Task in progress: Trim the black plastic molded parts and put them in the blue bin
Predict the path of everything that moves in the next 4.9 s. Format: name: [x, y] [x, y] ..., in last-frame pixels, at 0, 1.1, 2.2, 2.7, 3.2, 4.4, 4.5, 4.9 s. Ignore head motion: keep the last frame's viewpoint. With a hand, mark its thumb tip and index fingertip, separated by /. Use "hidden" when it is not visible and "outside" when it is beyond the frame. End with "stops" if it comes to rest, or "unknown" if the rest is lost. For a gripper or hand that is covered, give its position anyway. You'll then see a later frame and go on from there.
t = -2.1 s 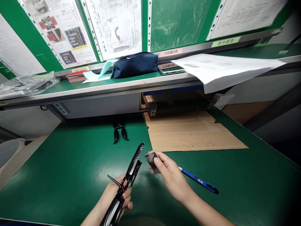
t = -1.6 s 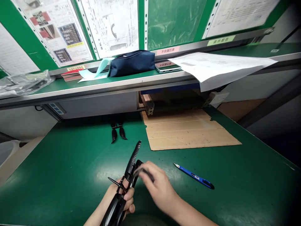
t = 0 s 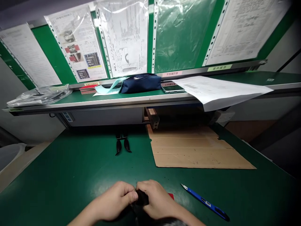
blue utility knife: [206, 203] [206, 203] [206, 203] [206, 203] [206, 203] outside [252, 225] [252, 224]
black plastic runner: [135, 210] [117, 181] [113, 185] [24, 161] hidden hidden hidden hidden
curved black plastic part: hidden [127, 169] hidden hidden [135, 191] stops
curved black plastic part: [142, 198] [136, 197] hidden hidden [134, 201] stops
left hand: [139, 194]/[128, 204] [112, 174]/[108, 184] [121, 181]/[123, 187] [83, 165]/[85, 163] unknown
right hand: [144, 199]/[143, 198] [135, 203]/[133, 185] unknown

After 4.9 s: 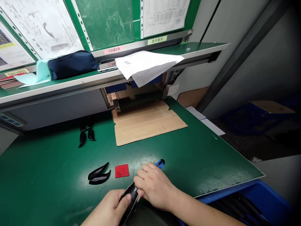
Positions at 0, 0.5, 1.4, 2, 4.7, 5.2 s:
blue utility knife: [158, 165] [167, 171] [167, 167] [180, 173] outside outside
curved black plastic part: [127, 198] [133, 184] [139, 184] [144, 187] outside hidden
curved black plastic part: [131, 205] [140, 193] [144, 194] [150, 194] outside hidden
left hand: [135, 191]/[135, 209] [138, 177]/[137, 174] [143, 177]/[144, 183] [149, 181]/[145, 178] unknown
right hand: [134, 190]/[141, 187] [147, 196]/[148, 184] [142, 187]/[148, 184] [155, 190]/[159, 186] outside [208, 218]/[189, 200]

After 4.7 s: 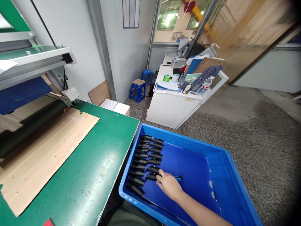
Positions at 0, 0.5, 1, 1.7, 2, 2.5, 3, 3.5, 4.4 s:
blue utility knife: [177, 178] [108, 200] outside outside outside outside outside outside hidden
right hand: [159, 182]/[159, 183] [106, 188]/[98, 188] unknown

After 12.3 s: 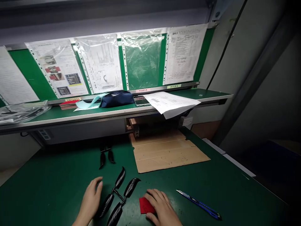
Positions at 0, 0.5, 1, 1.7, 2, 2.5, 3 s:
red sanding pad: [146, 205] [164, 214] [139, 198] [135, 205] [141, 175] [143, 196] [145, 200]
black four-part molding on runner: [119, 196] [120, 208] [114, 215] [118, 210] [119, 208] [120, 212] [120, 214]
left hand: [103, 184]/[103, 182] [117, 187]/[114, 195] [123, 205]/[124, 224] [129, 200]/[130, 215] [129, 198]/[132, 208] [128, 194]/[130, 209] [129, 198]/[133, 208]
right hand: [150, 213]/[146, 199] [175, 209]/[160, 201] [145, 211]/[132, 200] [144, 200]/[131, 201] [148, 182]/[138, 176] [137, 194]/[138, 199] [143, 198]/[136, 203]

